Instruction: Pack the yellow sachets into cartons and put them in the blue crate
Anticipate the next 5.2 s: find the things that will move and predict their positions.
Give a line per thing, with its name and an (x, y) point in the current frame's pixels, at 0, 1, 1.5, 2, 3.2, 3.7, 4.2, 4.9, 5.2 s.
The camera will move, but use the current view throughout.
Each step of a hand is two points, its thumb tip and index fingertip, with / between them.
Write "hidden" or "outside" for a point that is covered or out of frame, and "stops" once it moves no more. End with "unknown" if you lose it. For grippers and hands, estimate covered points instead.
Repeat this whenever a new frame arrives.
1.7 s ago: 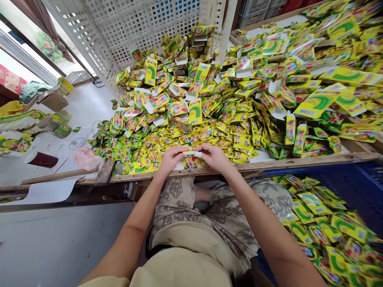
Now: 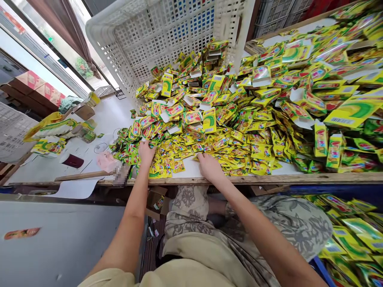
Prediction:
yellow-green carton: (193, 117) (193, 117) (193, 117) (193, 117) (201, 159) (193, 161) (202, 162) (202, 165) (202, 166)
bunch of yellow sachets: hidden (201, 163) (204, 168) (208, 172) (230, 166) (229, 155) (215, 151) (201, 151) (203, 150)
left hand: (155, 146)/(150, 141) (198, 159)/(197, 161) (212, 170)/(206, 164) (208, 169)/(208, 169) (202, 167)/(198, 153) (197, 163)/(193, 156) (204, 161)/(202, 159) (205, 162)/(205, 152) (207, 163)/(206, 152)
right hand: (202, 163)/(198, 159) (206, 165)/(207, 162) (209, 170)/(213, 169) (206, 174)/(206, 165) (230, 163)/(231, 161) (226, 156)/(229, 150) (218, 153)/(215, 147) (211, 153)/(199, 148) (210, 150)/(203, 144)

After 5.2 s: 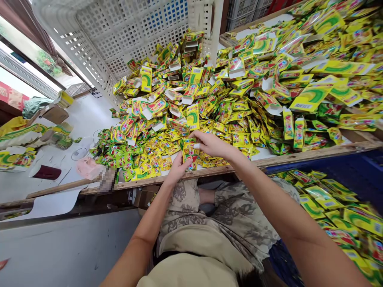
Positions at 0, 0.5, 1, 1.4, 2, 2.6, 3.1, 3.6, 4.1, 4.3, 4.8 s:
left hand: (194, 159)/(192, 147) (187, 154)/(180, 146) (183, 148)/(186, 146) (182, 147)/(187, 150) (196, 157)/(192, 146) (201, 162)/(186, 139) (199, 160)/(196, 149) (190, 149)/(189, 148) (191, 153)/(189, 150) stops
right hand: (196, 145)/(189, 140) (194, 148)/(189, 149) (193, 152)/(186, 152) (193, 150)/(186, 150) (195, 152)/(189, 151) (199, 154)/(188, 154) (198, 150)/(195, 150) (197, 148)/(194, 149) (197, 151)/(192, 151) stops

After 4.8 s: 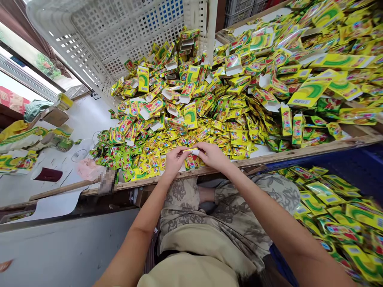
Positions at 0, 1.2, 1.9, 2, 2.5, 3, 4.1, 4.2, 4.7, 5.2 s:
yellow-green carton: (191, 160) (339, 183) hidden hidden hidden hidden hidden hidden hidden hidden
bunch of yellow sachets: hidden hidden hidden hidden hidden (184, 157) (186, 163) (187, 163) (192, 160) (211, 155)
left hand: (189, 152)/(189, 150) (166, 158)/(165, 153) (147, 157)/(140, 150) (149, 158)/(145, 151) (159, 151)/(158, 145) (174, 153)/(179, 148) (197, 167)/(191, 157) (198, 167)/(192, 157) (195, 168)/(193, 154) (191, 130)/(181, 119)
right hand: (195, 151)/(191, 152) (293, 158)/(283, 141) (171, 151)/(168, 145) (174, 151)/(170, 148) (203, 144)/(201, 140) (190, 158)/(194, 156) (194, 162)/(193, 162) (195, 161)/(194, 162) (195, 165)/(187, 154) (205, 156)/(207, 153)

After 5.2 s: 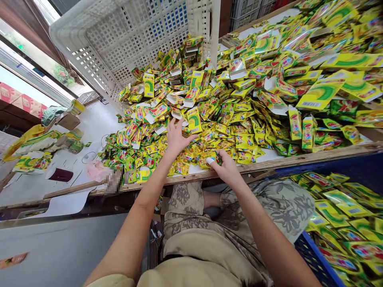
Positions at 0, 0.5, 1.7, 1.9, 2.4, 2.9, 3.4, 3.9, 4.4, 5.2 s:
yellow-green carton: (178, 128) (184, 147) (199, 159) (200, 160) (199, 162) (198, 161) (198, 162) (197, 162) (196, 163) (193, 163)
bunch of yellow sachets: (215, 158) (225, 154) (203, 147) (202, 148) (198, 150) (198, 150) (198, 151) (195, 150) (194, 152) (193, 153)
left hand: (195, 133)/(185, 122) (175, 151)/(174, 145) (200, 160)/(199, 159) (200, 161)/(200, 158) (200, 160)/(201, 159) (199, 161)/(201, 158) (200, 161)/(201, 158) (197, 162)/(199, 155) (198, 162)/(199, 157) (191, 155)/(192, 151)
right hand: (209, 159)/(211, 156) (218, 154)/(222, 151) (211, 150)/(206, 143) (208, 151)/(201, 146) (208, 150)/(199, 145) (208, 149)/(199, 148) (208, 151)/(202, 155) (202, 146)/(195, 145) (196, 150)/(193, 148) (205, 151)/(199, 151)

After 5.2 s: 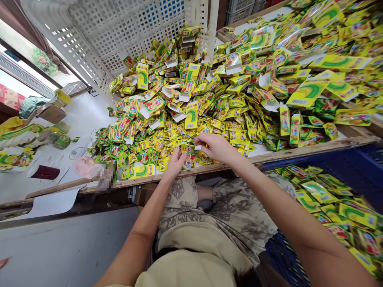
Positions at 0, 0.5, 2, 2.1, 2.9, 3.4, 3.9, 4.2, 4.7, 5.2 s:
left hand: (187, 151)/(187, 147) (184, 143)/(184, 145) (179, 147)/(179, 147) (180, 149)/(179, 146) (197, 159)/(191, 149) (186, 148)/(191, 148) (188, 156)/(187, 153) (188, 152)/(186, 150) (187, 154)/(187, 151) (188, 159)/(188, 157)
right hand: (201, 146)/(195, 146) (196, 146)/(186, 148) (188, 149)/(184, 148) (188, 147)/(184, 147) (196, 149)/(192, 145) (190, 150)/(193, 146) (193, 155)/(193, 154) (192, 152)/(191, 151) (194, 150)/(192, 153) (196, 157)/(191, 156)

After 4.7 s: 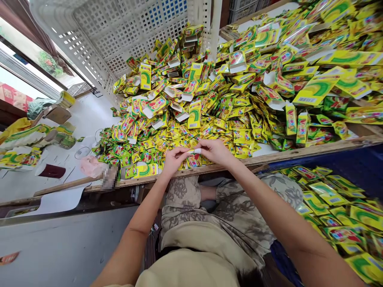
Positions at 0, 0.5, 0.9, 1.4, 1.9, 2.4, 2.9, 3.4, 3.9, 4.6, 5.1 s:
yellow-green carton: (193, 159) (194, 161) (294, 162) hidden hidden hidden hidden hidden hidden hidden hidden
yellow-green carton: (194, 115) (194, 115) (194, 115) (194, 115) (194, 115) (194, 115) (194, 115) (195, 113) (198, 151) (196, 155) (196, 156)
bunch of yellow sachets: hidden hidden hidden hidden (177, 159) (183, 157) (187, 155) (210, 155) (227, 139) (200, 138) (196, 142)
left hand: (190, 154)/(189, 151) (190, 158)/(191, 157) (174, 152)/(173, 148) (161, 154)/(160, 153) (168, 152)/(176, 147) (193, 160)/(189, 152) (186, 157)/(186, 151) (205, 118)/(192, 110) (196, 155)/(191, 145) (196, 159)/(192, 152) (196, 159)/(193, 151)
right hand: (197, 150)/(195, 152) (199, 157)/(194, 156) (273, 154)/(271, 141) (186, 153)/(181, 147) (182, 155)/(188, 155) (191, 155)/(187, 157) (189, 158)/(187, 152) (207, 156)/(208, 152) (221, 140)/(227, 133) (197, 141)/(196, 132) (196, 143)/(194, 138)

